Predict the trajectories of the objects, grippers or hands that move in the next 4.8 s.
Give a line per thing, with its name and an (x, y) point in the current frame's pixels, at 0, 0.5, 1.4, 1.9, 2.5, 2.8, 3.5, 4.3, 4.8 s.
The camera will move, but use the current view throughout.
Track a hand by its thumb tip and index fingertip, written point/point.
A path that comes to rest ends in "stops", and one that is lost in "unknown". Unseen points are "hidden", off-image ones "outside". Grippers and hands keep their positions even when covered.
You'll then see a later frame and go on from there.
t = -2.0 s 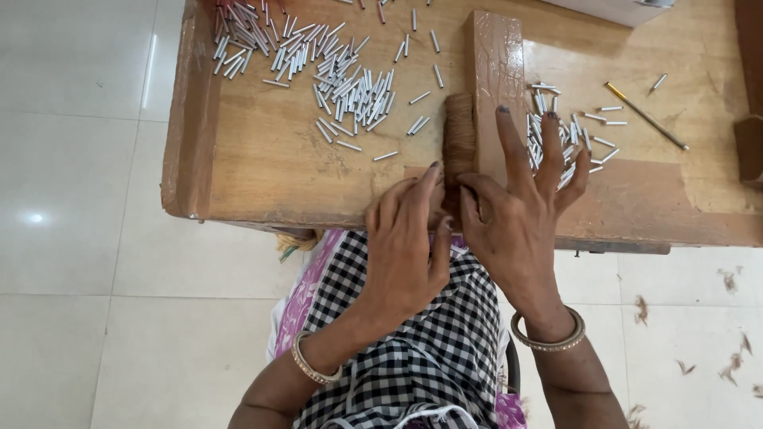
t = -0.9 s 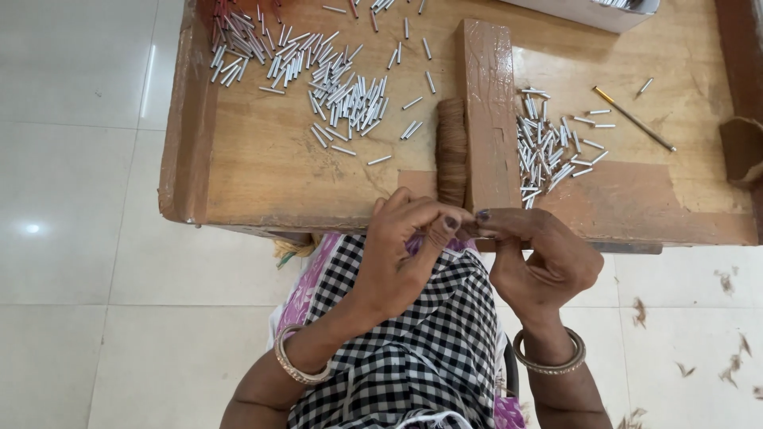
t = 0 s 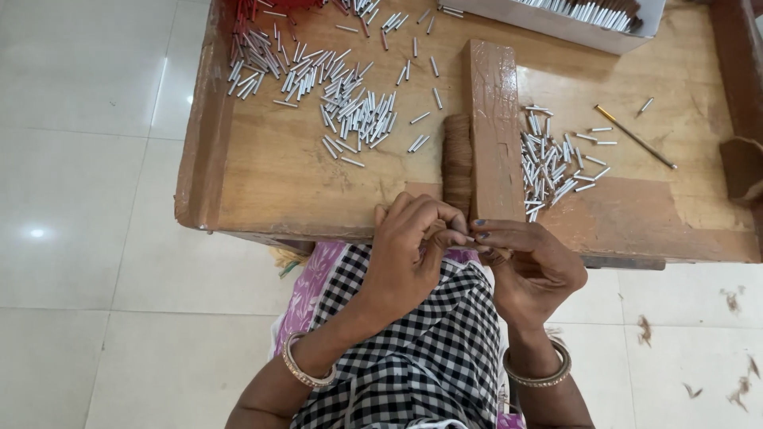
small silver metal tube: (469, 238) (467, 235) (459, 250) hidden hidden hidden hidden hidden hidden
small silver metal tube: (352, 162) (352, 162) (352, 162) (352, 162) (352, 162) (352, 162) (352, 162) (466, 242) (459, 232)
left hand: (457, 232)/(457, 230) (456, 225)/(450, 221) (446, 239)/(446, 243) (457, 251)/(446, 194) (453, 215)/(450, 203) (465, 220)/(464, 202) (457, 241)/(454, 234) (451, 236)/(454, 232) (433, 226)/(440, 222)
right hand: (483, 239)/(488, 234) (492, 234)/(485, 222) (486, 244)/(476, 244) (477, 219)/(478, 211) (466, 214)/(470, 208) (481, 231)/(490, 223) (481, 236)/(471, 224) (484, 234)/(488, 233) (482, 233)/(476, 214)

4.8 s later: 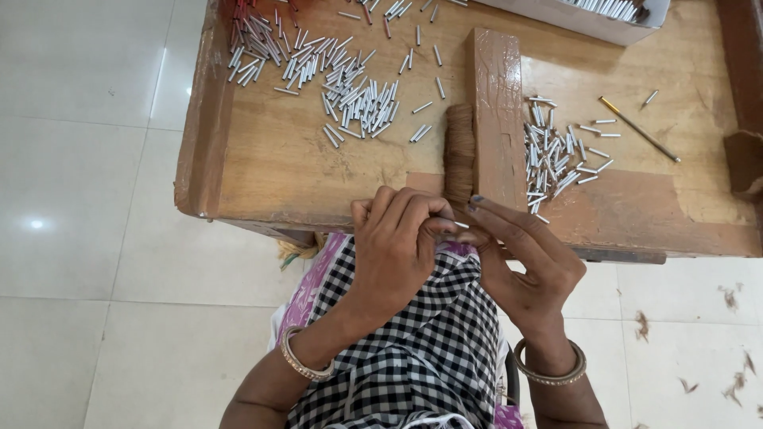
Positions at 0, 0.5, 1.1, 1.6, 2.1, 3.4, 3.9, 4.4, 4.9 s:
small silver metal tube: (460, 224) (454, 223) (456, 231) (465, 245) (462, 260) hidden hidden hidden hidden
left hand: (433, 218)/(440, 213) (428, 218)/(433, 212) (430, 231)/(443, 221) (436, 243)/(453, 243) (432, 252)/(446, 250) unknown
right hand: (484, 225)/(478, 205) (471, 231)/(461, 201) (469, 225)/(477, 216) (493, 247)/(480, 242) (491, 253)/(476, 259) (589, 150)/(598, 141) (582, 146)/(581, 142) (560, 169)/(569, 150) (450, 225)/(460, 194)

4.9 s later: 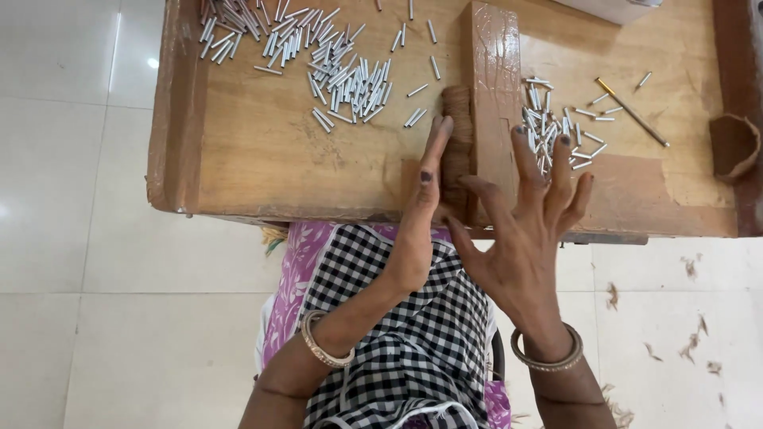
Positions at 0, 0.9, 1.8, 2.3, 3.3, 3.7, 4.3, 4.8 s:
small silver metal tube: hidden hidden hidden hidden (471, 225) (467, 225) (462, 221) (459, 245)
left hand: (420, 174)/(443, 120) (446, 196)/(445, 176) (454, 216)/(458, 212) (352, 142)/(354, 132) (439, 213)/(441, 210) (439, 211)/(437, 207) (424, 214)/(428, 204) (434, 229)/(433, 235)
right hand: (454, 218)/(465, 186) (457, 196)/(457, 184) (504, 204)/(492, 203) (489, 206)/(475, 199) (498, 217)/(485, 215) (489, 215)/(478, 208) (469, 222)/(460, 198) (474, 234)/(466, 237)

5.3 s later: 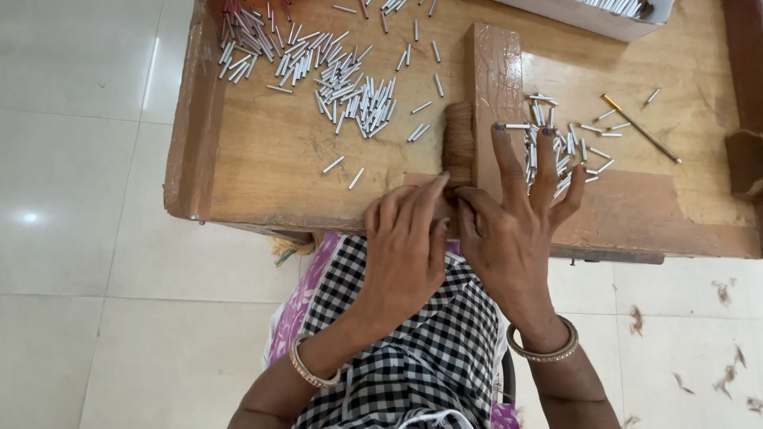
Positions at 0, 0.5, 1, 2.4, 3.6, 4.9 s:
small silver metal tube: (356, 178) (356, 178) (356, 178) (443, 230) (430, 226) (454, 242)
left hand: (439, 225)/(434, 174) (450, 208)/(449, 192) (467, 225)/(464, 218) (427, 222)/(423, 216) (413, 223)/(422, 217) (426, 237)/(437, 243)
right hand: (460, 209)/(464, 199) (482, 216)/(486, 210) (497, 223)/(488, 214) (480, 228)/(466, 222) (454, 236)/(471, 224) (465, 245)/(466, 233)

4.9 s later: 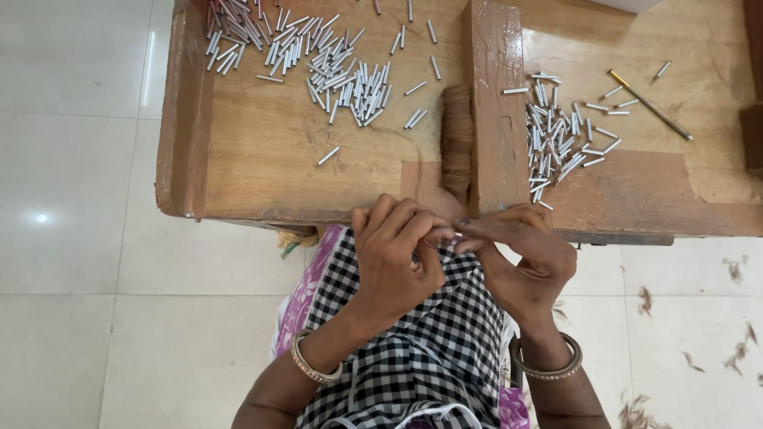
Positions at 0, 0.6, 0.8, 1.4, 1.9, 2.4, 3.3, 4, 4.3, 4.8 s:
small silver metal tube: (328, 155) (328, 155) (328, 155) (328, 155) (328, 155) (328, 155) (444, 233) (439, 226) (439, 227) (469, 216)
left hand: (430, 228)/(440, 234) (443, 219)/(431, 171) (447, 237)/(427, 180) (450, 200)/(449, 183) (466, 220)/(462, 212) (457, 227)/(450, 218) (436, 224)/(431, 222) (421, 218)/(422, 210) (420, 216)/(420, 214) (442, 225)/(435, 202)
right hand: (471, 235)/(471, 224) (525, 197)/(520, 193) (466, 202)/(468, 190) (476, 211)/(483, 202) (479, 226)/(481, 203) (484, 228)/(469, 217) (482, 219)/(471, 220) (471, 227)/(454, 212) (475, 223)/(467, 201) (502, 215)/(495, 213)

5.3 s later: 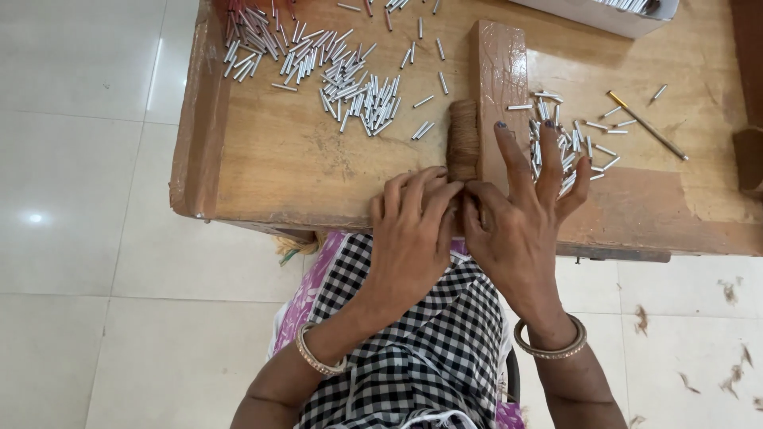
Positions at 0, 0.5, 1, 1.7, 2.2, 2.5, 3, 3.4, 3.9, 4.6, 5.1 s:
small silver metal tube: (420, 129) (420, 129) (420, 129) (453, 173) (478, 205) (490, 242) (468, 227) (457, 223) (449, 221) (460, 239) (463, 241)
left hand: (450, 215)/(452, 175) (459, 201)/(460, 185) (476, 222)/(472, 214) (445, 166)/(444, 152) (451, 196)/(450, 190) (471, 235)/(472, 230) (441, 218)/(449, 210) (442, 219)/(446, 209) (434, 220)/(442, 212) (441, 232)/(451, 229) (436, 238)/(450, 238)
right hand: (467, 206)/(469, 196) (487, 220)/(492, 212) (487, 231)/(493, 212) (521, 215)/(513, 215) (518, 223)/(514, 222) (516, 231)/(511, 229) (497, 232)/(490, 215) (483, 229)/(473, 209) (479, 242)/(483, 228) (481, 237)/(480, 233) (485, 233)/(482, 235)

